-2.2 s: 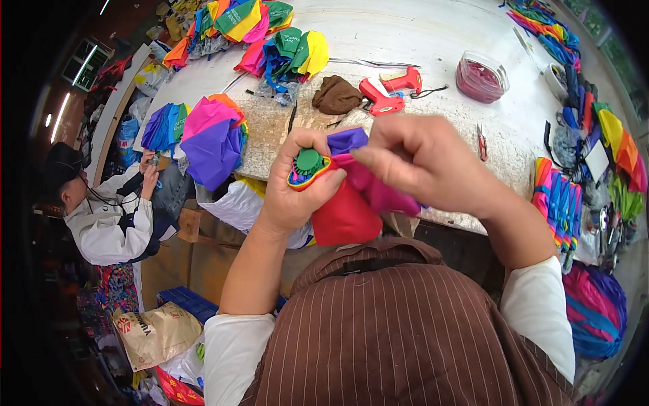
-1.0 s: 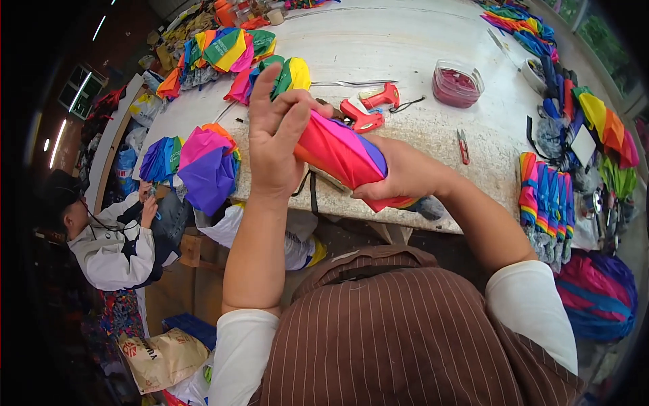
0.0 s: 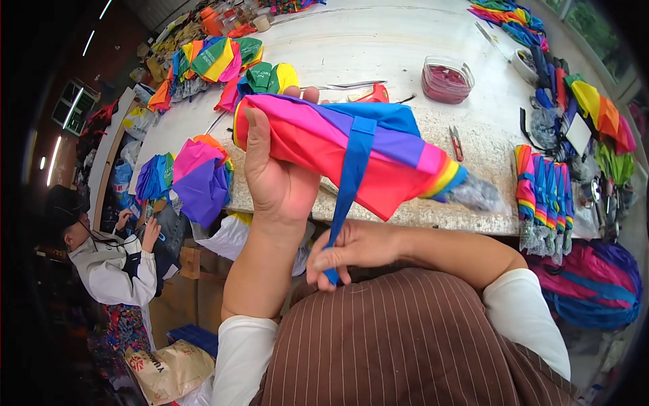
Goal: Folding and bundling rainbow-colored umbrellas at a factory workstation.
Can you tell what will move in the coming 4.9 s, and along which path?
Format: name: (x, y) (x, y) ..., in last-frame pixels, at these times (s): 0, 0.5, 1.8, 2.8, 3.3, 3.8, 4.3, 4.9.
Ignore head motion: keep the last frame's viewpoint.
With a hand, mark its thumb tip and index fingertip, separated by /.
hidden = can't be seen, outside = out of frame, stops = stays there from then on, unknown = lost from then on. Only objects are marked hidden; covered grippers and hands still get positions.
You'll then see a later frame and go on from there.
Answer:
rainbow folding umbrella: (350, 152) (344, 186) (502, 161) (510, 173) stops
rainbow folding umbrella: (201, 180) (201, 180) (201, 180) (197, 173) (246, 124) (320, 140) (402, 119) (438, 125)
left hand: (245, 114)/(279, 94) (239, 143)/(284, 121) (270, 136)/(277, 130) (212, 172)/(209, 161) (191, 89)/(199, 87) (314, 84)/(330, 74) (374, 232)/(401, 222) (390, 213)/(375, 184)
right hand: (315, 260)/(319, 280) (373, 155)/(359, 152) (489, 168)/(508, 157) (406, 193)/(415, 168) (396, 174)/(405, 152) (348, 113)/(341, 85) (372, 150)/(362, 132) (417, 174)/(390, 164)

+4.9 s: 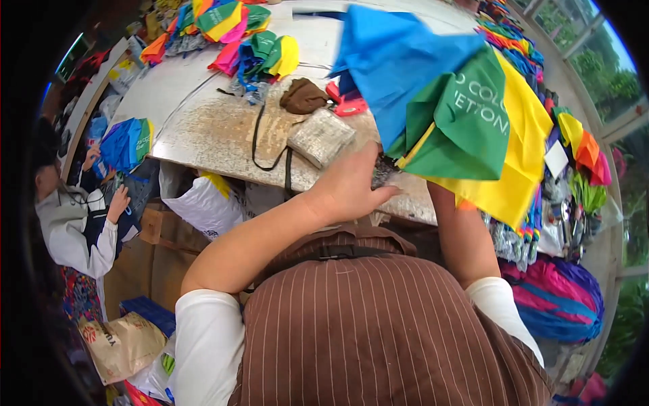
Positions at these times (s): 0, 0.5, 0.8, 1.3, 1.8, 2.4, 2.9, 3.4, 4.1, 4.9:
rainbow folding umbrella: (441, 112) hidden hidden hidden hidden (359, 68) (307, 118) (295, 114) (293, 111) (306, 122)
left hand: (383, 184)/(371, 155) (412, 155)/(409, 152) (420, 122)/(415, 115) (354, 223)/(359, 193) (309, 216)/(307, 158) (320, 136)/(301, 114) (313, 150)/(307, 150) (307, 149)/(305, 147) (289, 143)/(294, 146) (228, 201)/(232, 182)
right hand: (411, 154)/(384, 143) (444, 79)/(393, 70) (435, 66)/(398, 69) outside outside (322, 120)/(299, 138) (362, 170)/(359, 157) (368, 122)/(366, 120) (343, 214)/(340, 207) (321, 180)/(320, 172)

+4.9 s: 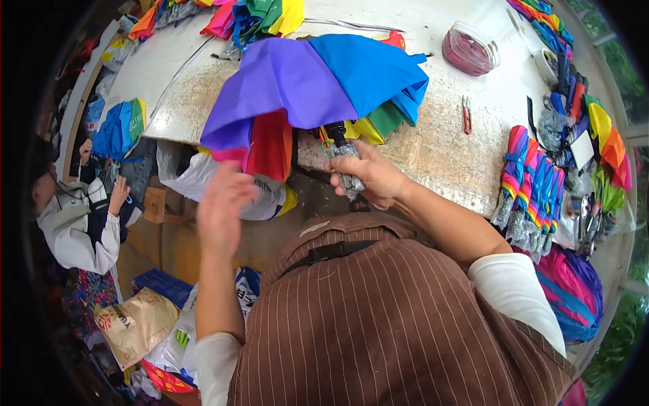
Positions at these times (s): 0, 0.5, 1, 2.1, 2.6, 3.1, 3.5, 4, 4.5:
rainbow folding umbrella: (314, 96) (241, 130) (298, 78) (435, 86) (433, 127) (416, 137) (408, 134) (393, 143) (404, 137)
left hand: (223, 192)/(228, 164) (243, 137)/(234, 115) (259, 72)/(266, 51) (230, 113)/(243, 107) (337, 134)/(319, 121) (367, 188)/(372, 185) (288, 160)/(399, 176) (171, 3)/(319, 36) outside/(277, 11)
right hand: (333, 161)/(332, 148) (310, 219)/(292, 214) (397, 134)/(334, 94) (438, 157)/(416, 144) (447, 156)/(437, 137) (445, 155)/(439, 135) (415, 161)/(409, 137) (440, 142)/(437, 122) (454, 132)/(454, 118)

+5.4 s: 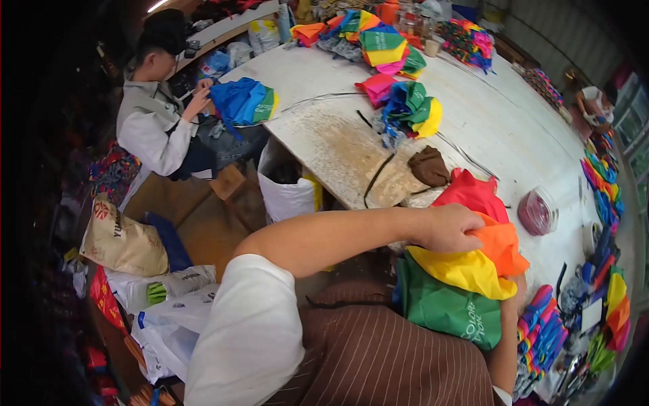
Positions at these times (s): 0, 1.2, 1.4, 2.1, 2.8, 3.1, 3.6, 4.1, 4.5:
rainbow folding umbrella: (461, 259) (493, 253) (488, 248) (525, 278) (465, 218) (449, 233) (451, 246) (434, 271) (425, 268)
left hand: (475, 247)/(461, 241) (484, 285)/(491, 276) (487, 249)/(487, 233) (473, 167)/(474, 188) (459, 214)/(464, 179) (423, 178)/(434, 163) (467, 234)/(468, 181) (420, 265)/(425, 221) (406, 277)/(416, 238)
right hand: (499, 272)/(503, 259) (491, 271)/(493, 265) (494, 280)/(496, 271) (478, 296)/(481, 280) (445, 294)/(451, 265) (468, 286)/(461, 255) (489, 277)/(488, 266) (482, 298)/(489, 301) (444, 312)/(462, 288)

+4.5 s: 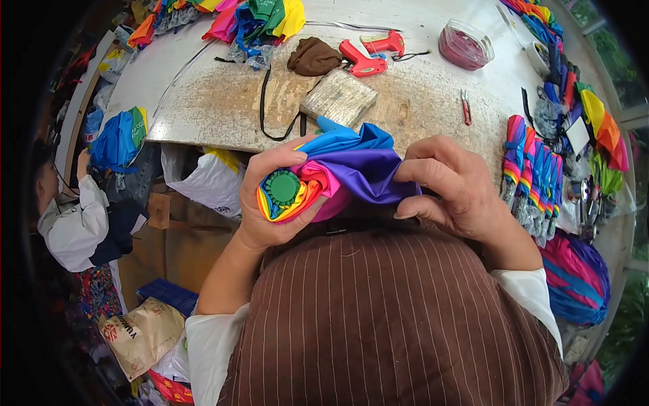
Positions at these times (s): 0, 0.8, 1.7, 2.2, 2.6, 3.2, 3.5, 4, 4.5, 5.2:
rainbow folding umbrella: (335, 178) (340, 162) (357, 210) (379, 231) (380, 227) (372, 218) (367, 220) (387, 229) (438, 151) (355, 101)
left hand: (325, 198)/(297, 150) (336, 184)/(309, 148) (337, 255)/(322, 228) (345, 275)/(330, 249) (340, 277)/(324, 251) (345, 270)/(332, 244) (340, 276)/(325, 258) (394, 248)/(384, 189) (479, 102)/outside (363, 26)/outside
right hand: (396, 217)/(401, 176) (420, 165)/(410, 156) (408, 234)/(416, 214) (422, 207)/(413, 189) (412, 226)/(405, 166) (408, 227)/(421, 200) (475, 228)/(489, 198) (525, 92)/(480, 62) (390, 115)/(346, 106) (360, 157)/(340, 90)

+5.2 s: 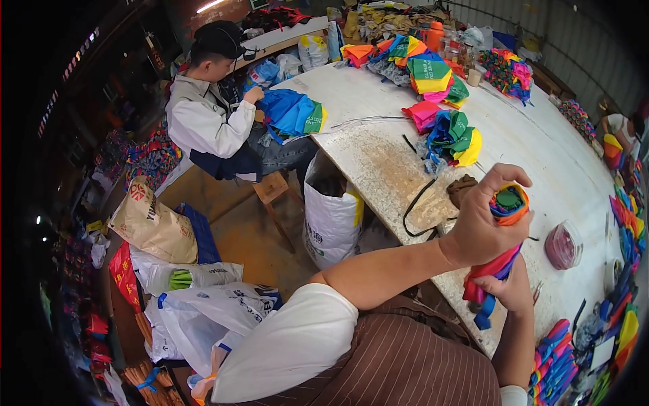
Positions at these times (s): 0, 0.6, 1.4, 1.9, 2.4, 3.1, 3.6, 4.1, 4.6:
rainbow folding umbrella: (497, 254) (463, 249) (453, 266) (473, 252) (453, 235) (434, 249) (432, 247) (445, 249) (447, 263)
left hand: (527, 224)/(526, 187) (477, 226)/(478, 208) (443, 254)/(461, 216) (494, 264)/(500, 213) (465, 208)/(465, 170) (439, 215)/(435, 187) (432, 215)/(430, 189) (449, 226)/(448, 197) (452, 250)/(456, 216)
right hand: (476, 283)/(485, 239) (464, 287)/(465, 243) (478, 262)/(486, 241) (453, 306)/(467, 239) (445, 279)/(456, 234) (462, 278)/(464, 276) (458, 294)/(459, 290) (480, 280)/(469, 283) (476, 284)/(459, 299)

